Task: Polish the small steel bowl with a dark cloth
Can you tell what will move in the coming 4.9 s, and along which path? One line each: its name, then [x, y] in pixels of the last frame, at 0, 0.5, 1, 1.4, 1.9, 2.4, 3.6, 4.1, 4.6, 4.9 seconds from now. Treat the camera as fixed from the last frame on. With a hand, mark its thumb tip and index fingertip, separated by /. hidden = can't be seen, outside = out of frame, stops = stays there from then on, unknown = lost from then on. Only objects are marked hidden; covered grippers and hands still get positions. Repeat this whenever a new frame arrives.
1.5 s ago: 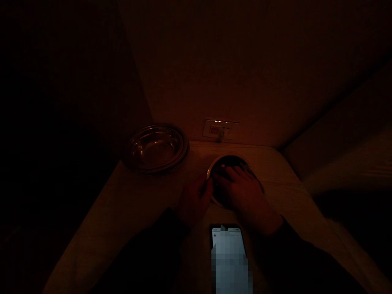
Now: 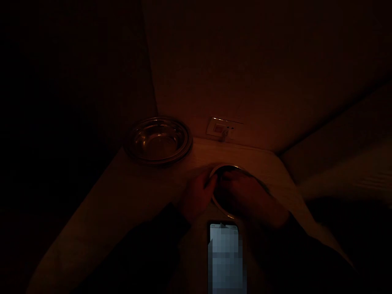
right hand: [223, 190]/[217, 189] [227, 198]/[221, 198] [223, 195]/[219, 194] [223, 196]/[219, 195] [223, 197]/[220, 198] [224, 197]/[221, 199] [226, 204]/[220, 206] [227, 202]/[222, 206] [225, 206]/[221, 211] [221, 189]/[216, 189]

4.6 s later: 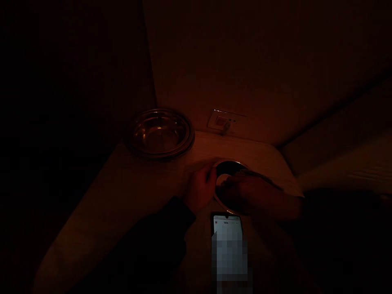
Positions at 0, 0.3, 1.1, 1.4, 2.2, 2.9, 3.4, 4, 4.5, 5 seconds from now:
small steel bowl: [235, 188] [234, 186] [238, 186] [234, 185] [235, 188] [237, 187] [238, 186] [245, 190] [243, 186] [238, 187]
dark cloth: [230, 194] [227, 188] [235, 184] [228, 185] [237, 190] [244, 187] [237, 188] [245, 181] [251, 185] [270, 163]
left hand: [216, 168]/[222, 163] [216, 168]/[222, 165] [220, 169]/[223, 160] [215, 168]/[219, 161] [216, 169]/[220, 164] [218, 168]/[213, 156] [224, 171]/[223, 160] [228, 196]/[237, 161] [237, 188]/[242, 185] [215, 168]/[211, 162]
right hand: [229, 198]/[224, 203] [224, 183]/[218, 183] [232, 185]/[225, 177] [225, 184]/[219, 182] [246, 200]/[229, 183] [251, 174]/[237, 171] [252, 168]/[236, 156] [263, 170]/[253, 155] [260, 205]/[267, 150] [262, 182]/[254, 165]

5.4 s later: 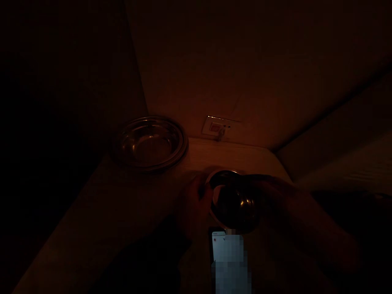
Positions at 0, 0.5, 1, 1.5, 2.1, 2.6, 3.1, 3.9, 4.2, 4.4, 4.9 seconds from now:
small steel bowl: [233, 201] [234, 208] [237, 210] [235, 208] [236, 208] [237, 206] [236, 204] [235, 205] [237, 207] [236, 207] [234, 205]
dark cloth: [251, 186] [243, 205] [235, 213] [234, 210] [232, 213] [237, 211] [232, 208] [230, 211] [232, 220] [229, 205] [227, 203]
left hand: [210, 183]/[213, 176] [214, 183]/[218, 184] [215, 185]/[221, 189] [213, 185]/[219, 190] [214, 186]/[220, 192] [213, 184]/[218, 188] [214, 185]/[219, 188] [214, 184]/[220, 191] [215, 184]/[221, 189] [214, 185]/[220, 193] [212, 184]/[219, 192]
right hand: [254, 200]/[239, 187] [249, 210]/[239, 198] [229, 212]/[222, 202] [234, 214]/[221, 210] [229, 217]/[221, 215] [240, 223]/[227, 221] [230, 209]/[222, 203] [229, 212]/[222, 212] [232, 218]/[226, 219] [228, 212]/[222, 211] [225, 209]/[218, 205]

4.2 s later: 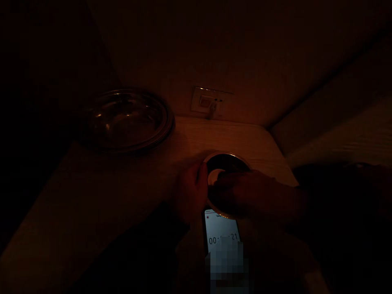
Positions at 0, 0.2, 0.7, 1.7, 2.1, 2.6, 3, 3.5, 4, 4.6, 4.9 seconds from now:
small steel bowl: [229, 185] [228, 184] [226, 183] [224, 180] [224, 179] [223, 178] [221, 177] [222, 178] [222, 179] [229, 180] [228, 175]
dark cloth: [224, 197] [221, 183] [220, 181] [217, 179] [217, 187] [215, 179] [214, 176] [215, 186] [214, 185] [222, 188] [218, 177]
left hand: [205, 163]/[213, 168] [204, 164]/[211, 172] [203, 164]/[210, 172] [201, 161]/[208, 168] [199, 160]/[206, 165] [199, 160]/[207, 167] [198, 160]/[206, 165] [199, 159]/[207, 167] [200, 158]/[207, 162] [207, 160]/[209, 157] [203, 162]/[202, 153]
right hand: [225, 195]/[218, 197] [220, 190]/[214, 189] [217, 187]/[210, 184] [213, 176]/[212, 177] [217, 189]/[213, 192] [210, 175]/[209, 176] [212, 179]/[210, 180] [215, 184]/[213, 186] [218, 187]/[214, 189] [221, 187]/[216, 187] [214, 176]/[211, 174]

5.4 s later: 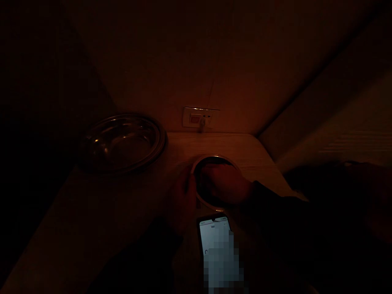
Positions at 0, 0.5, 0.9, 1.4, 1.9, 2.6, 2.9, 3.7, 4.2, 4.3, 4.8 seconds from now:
small steel bowl: [216, 182] [215, 190] [214, 188] [215, 192] [215, 180] [213, 187] [212, 185] [214, 188] [214, 186] [213, 187] [215, 190]
dark cloth: [208, 183] [213, 197] [206, 188] [214, 200] [207, 182] [205, 192] [204, 184] [206, 187] [206, 186] [206, 192] [206, 189]
right hand: [204, 181]/[202, 180] [214, 202]/[212, 207] [202, 181]/[202, 181] [218, 204]/[214, 208] [202, 177]/[201, 177] [203, 191]/[200, 193] [202, 174]/[200, 173] [202, 185]/[197, 184] [204, 182]/[199, 179] [206, 192]/[200, 193] [203, 184]/[200, 182]

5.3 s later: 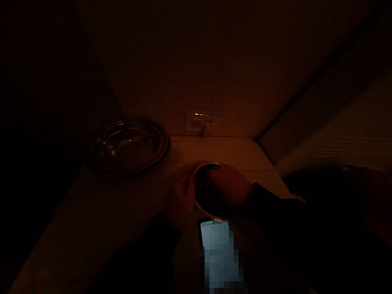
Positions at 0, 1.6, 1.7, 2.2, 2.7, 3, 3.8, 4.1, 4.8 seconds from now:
dark cloth: [208, 189] [211, 198] [208, 196] [204, 185] [212, 194] [206, 194] [210, 195] [213, 196] [208, 180]
right hand: [209, 183]/[209, 183] [216, 201]/[212, 205] [211, 200]/[205, 202] [204, 177]/[200, 176] [215, 199]/[214, 196] [209, 195]/[203, 195] [212, 199]/[208, 203] [218, 199]/[214, 198] [205, 172]/[201, 171]

